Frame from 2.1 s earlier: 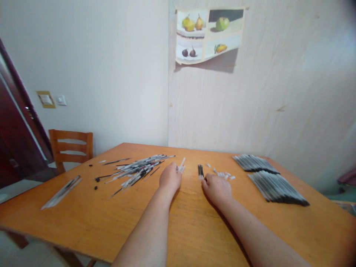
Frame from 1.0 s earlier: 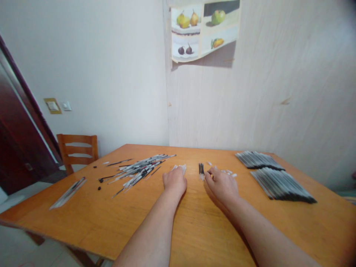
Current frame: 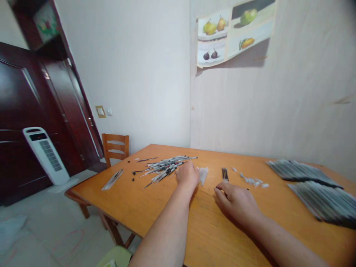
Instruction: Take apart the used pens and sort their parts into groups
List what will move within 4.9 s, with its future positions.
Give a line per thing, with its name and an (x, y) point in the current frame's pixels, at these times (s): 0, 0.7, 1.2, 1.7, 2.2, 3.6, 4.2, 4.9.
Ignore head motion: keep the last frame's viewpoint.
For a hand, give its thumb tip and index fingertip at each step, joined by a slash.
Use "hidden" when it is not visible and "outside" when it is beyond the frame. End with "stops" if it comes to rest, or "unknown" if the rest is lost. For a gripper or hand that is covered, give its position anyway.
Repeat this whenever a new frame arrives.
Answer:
clear pen barrel: hidden hidden hidden (174, 153) (208, 159) (198, 158) (207, 162) (219, 164)
clear pen cap: hidden hidden hidden hidden (215, 173) (241, 169) (264, 185) hidden
left hand: (196, 169)/(193, 169) (163, 162)/(163, 161) (163, 163)/(164, 164) (171, 157)/(173, 158) (210, 161)/(209, 162) (201, 159)/(202, 160) (212, 164)/(211, 166) (225, 173)/(225, 176)
right hand: (218, 190)/(219, 195) (219, 191)/(223, 200) (220, 190)/(224, 199) (221, 188)/(223, 196) (224, 177)/(219, 185) (242, 172)/(240, 180) (269, 194)/(267, 194) (253, 175)/(251, 179)

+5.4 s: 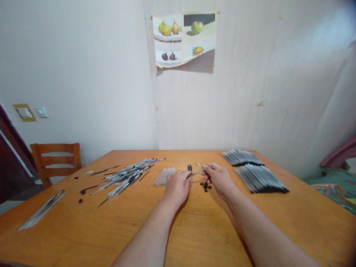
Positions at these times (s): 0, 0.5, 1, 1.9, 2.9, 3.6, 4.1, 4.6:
clear pen barrel: (194, 174) (182, 167) (181, 167) (181, 167) (179, 169) stops
black pen tip: hidden (196, 170) (195, 172) (196, 174) (196, 175) (215, 175) (213, 178) hidden
left hand: (194, 180)/(192, 174) (189, 167)/(190, 169) (186, 166)/(186, 169) (185, 167)/(186, 170) (181, 167)/(182, 171) (178, 167)/(179, 170) (178, 167)/(179, 171) (181, 168)/(181, 171)
right hand: (203, 165)/(204, 170) (199, 169)/(198, 171) (198, 172)/(195, 177) (196, 173)/(196, 177) (196, 175)/(197, 177) (217, 179)/(217, 180) (215, 181)/(213, 182) (198, 175)/(197, 179)

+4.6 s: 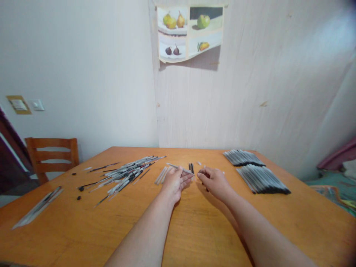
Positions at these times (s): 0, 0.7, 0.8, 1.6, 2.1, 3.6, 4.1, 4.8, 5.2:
clear pen barrel: (179, 168) (161, 162) (159, 162) (158, 160) (164, 163) (163, 172) hidden hidden hidden
black ink refill: (188, 172) (193, 165) (193, 166) (193, 170) (192, 170) (193, 171) hidden hidden hidden
left hand: (183, 166)/(183, 170) (160, 160)/(164, 162) (158, 161)/(161, 162) (165, 167)/(161, 165) (166, 171)/(166, 175) (162, 179)/(161, 177) (163, 175)/(163, 175) (131, 170)/(133, 170) (121, 171)/(124, 170)
right hand: (200, 174)/(199, 178) (208, 170)/(207, 175) (208, 171)/(208, 175) (198, 177)/(200, 181) (193, 176)/(197, 182) (195, 177)/(197, 182) (182, 193)/(190, 200) (179, 199)/(187, 206) (180, 199)/(188, 207)

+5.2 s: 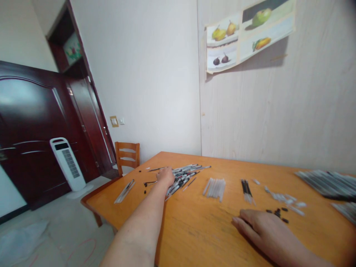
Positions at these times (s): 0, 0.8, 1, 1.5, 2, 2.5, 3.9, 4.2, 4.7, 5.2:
clear pen barrel: hidden hidden hidden (206, 168) (235, 174) (233, 176) (218, 173) (222, 175) (227, 178) (247, 189)
clear pen cap: hidden hidden hidden (210, 181) (248, 190) (249, 195) (289, 193) (290, 198) (291, 197) hidden
left hand: (171, 173)/(172, 172) (171, 174)/(173, 174) (172, 173)/(174, 173) (207, 167)/(208, 167) (236, 175)/(235, 173) (236, 178)/(234, 176) (224, 173)/(223, 176) (229, 175)/(227, 179) (234, 181)/(233, 181) (245, 194)/(250, 194)
right hand: (236, 219)/(246, 233) (236, 219)/(246, 233) (237, 219)/(247, 231) (240, 205)/(244, 218) (252, 193)/(247, 201) (252, 194)/(247, 200) (291, 194)/(292, 197) (290, 201)/(291, 203) (291, 196)/(291, 198) (269, 186)/(269, 202)

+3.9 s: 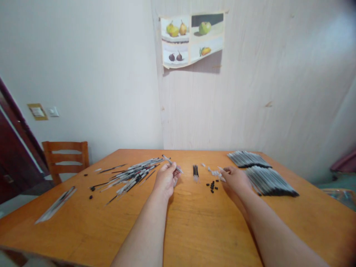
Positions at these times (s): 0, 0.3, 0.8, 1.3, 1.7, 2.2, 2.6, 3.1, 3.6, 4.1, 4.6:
clear pen barrel: (172, 164) (175, 165) (179, 166) (193, 173) (192, 167) (186, 167) stops
left hand: (177, 163)/(176, 166) (180, 164)/(179, 168) (185, 168)/(184, 169) (192, 177)/(196, 177) (192, 173)/(190, 167) (191, 166)/(192, 169) (192, 167)/(191, 170) stops
right hand: (222, 171)/(223, 173) (222, 176)/(223, 177) (222, 172)/(223, 174) (206, 167)/(206, 179) (208, 169)/(208, 177) (203, 171)/(200, 179) (200, 173)/(201, 181) stops

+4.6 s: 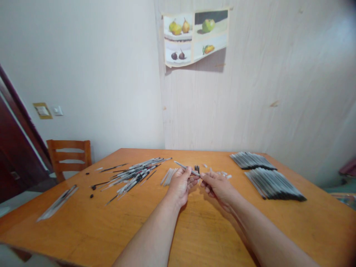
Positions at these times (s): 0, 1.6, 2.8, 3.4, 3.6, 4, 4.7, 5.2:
clear pen barrel: (186, 168) (182, 170) (178, 170) (182, 170) (180, 170) (162, 167) (163, 163) (165, 172)
black ink refill: hidden hidden hidden (191, 174) (190, 174) (198, 171) (201, 173) (198, 172)
black pen tip: (200, 176) (209, 174) (221, 183) hidden hidden hidden hidden hidden
left hand: (192, 168)/(191, 172) (183, 167)/(183, 170) (180, 167)/(181, 170) (186, 168)/(186, 171) (184, 167)/(184, 170) (164, 162)/(165, 165) (165, 169)/(164, 169) (165, 176)/(164, 178)
right hand: (201, 174)/(202, 181) (210, 175)/(211, 176) (224, 189)/(224, 188) (202, 177)/(205, 184) (204, 178)/(207, 185) (211, 175)/(214, 181) (206, 177)/(209, 180) (198, 178)/(204, 183)

